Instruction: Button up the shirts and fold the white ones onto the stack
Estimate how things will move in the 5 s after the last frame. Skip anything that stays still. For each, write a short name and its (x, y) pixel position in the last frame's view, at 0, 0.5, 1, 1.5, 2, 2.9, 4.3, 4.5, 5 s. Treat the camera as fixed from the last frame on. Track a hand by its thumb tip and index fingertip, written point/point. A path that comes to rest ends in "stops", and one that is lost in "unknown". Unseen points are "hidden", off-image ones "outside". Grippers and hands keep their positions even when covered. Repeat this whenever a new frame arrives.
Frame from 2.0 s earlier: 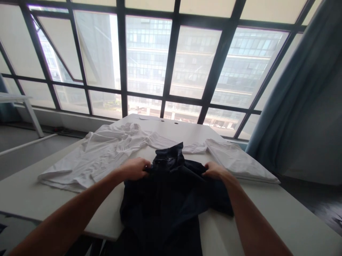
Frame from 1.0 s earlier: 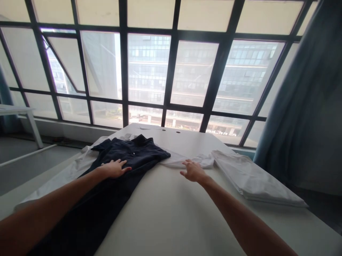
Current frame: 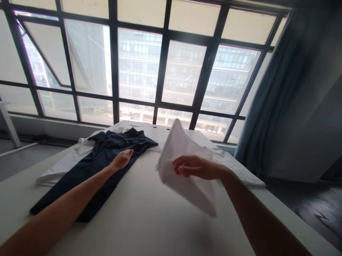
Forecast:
white button-up shirt: (186, 167) (158, 184) (160, 178) (157, 205) (165, 204) (156, 204) (164, 210) (163, 212) (167, 217)
left hand: (133, 150)/(134, 154) (150, 176)/(150, 164) (135, 155)/(142, 161) (154, 193)/(158, 185) (117, 179)/(122, 179) (91, 135)/(95, 132) (155, 185)/(157, 185) (159, 183)/(159, 184) (162, 183)/(162, 186)
right hand: (177, 167)/(174, 165) (173, 176)/(174, 167) (193, 156)/(189, 152) (164, 196)/(160, 181) (209, 183)/(202, 179) unknown

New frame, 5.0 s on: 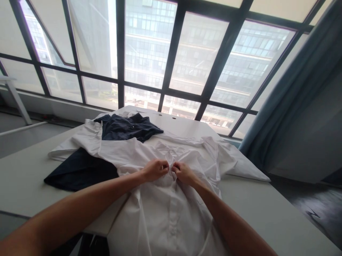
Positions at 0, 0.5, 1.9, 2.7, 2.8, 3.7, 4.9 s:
left hand: (167, 169)/(167, 172) (160, 183)/(151, 187) (157, 154)/(153, 155) (163, 149)/(163, 141) (166, 160)/(166, 148) (166, 177)/(166, 176) (164, 170)/(163, 171)
right hand: (172, 169)/(171, 172) (184, 165)/(180, 163) (186, 157)/(192, 162) (189, 151)/(188, 145) (180, 157)/(181, 151) (169, 165)/(171, 169) (175, 177)/(177, 180)

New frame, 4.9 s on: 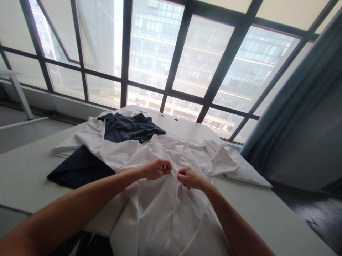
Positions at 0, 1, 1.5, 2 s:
white button-up shirt: (171, 199) (95, 171) (97, 121) (117, 129)
right hand: (178, 178)/(181, 182) (198, 188)/(195, 178) (190, 145)/(193, 148) (181, 146)/(184, 140)

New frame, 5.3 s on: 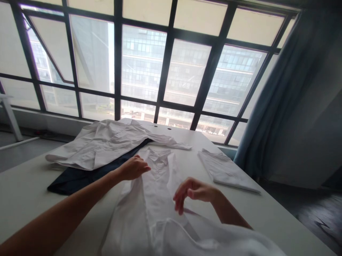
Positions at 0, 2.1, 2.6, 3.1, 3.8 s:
white button-up shirt: (158, 206) (165, 210) (152, 205) (155, 204) (155, 210)
left hand: (151, 168)/(143, 175) (146, 165)/(143, 166) (80, 132)/(81, 125) (149, 180)/(152, 180) (161, 171)/(159, 175)
right hand: (185, 192)/(173, 199) (205, 161)/(207, 157) (174, 181)/(173, 177) (157, 169)/(159, 172) (163, 175)/(163, 177)

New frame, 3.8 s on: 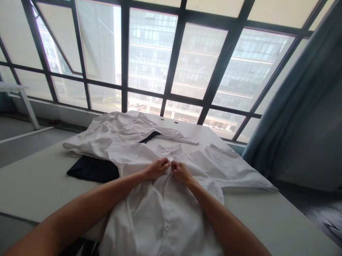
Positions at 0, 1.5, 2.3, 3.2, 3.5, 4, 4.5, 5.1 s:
left hand: (170, 164)/(168, 168) (170, 181)/(168, 182) (168, 173)/(163, 173) (161, 164)/(169, 153) (165, 168)/(165, 171) (170, 170)/(169, 168) (169, 169)/(167, 174) (167, 165)/(164, 171)
right hand: (172, 167)/(172, 170) (171, 180)/(174, 184) (172, 182)/(176, 185) (176, 166)/(169, 159) (175, 166)/(169, 164) (173, 164)/(172, 166) (174, 168)/(171, 170) (168, 167)/(167, 168)

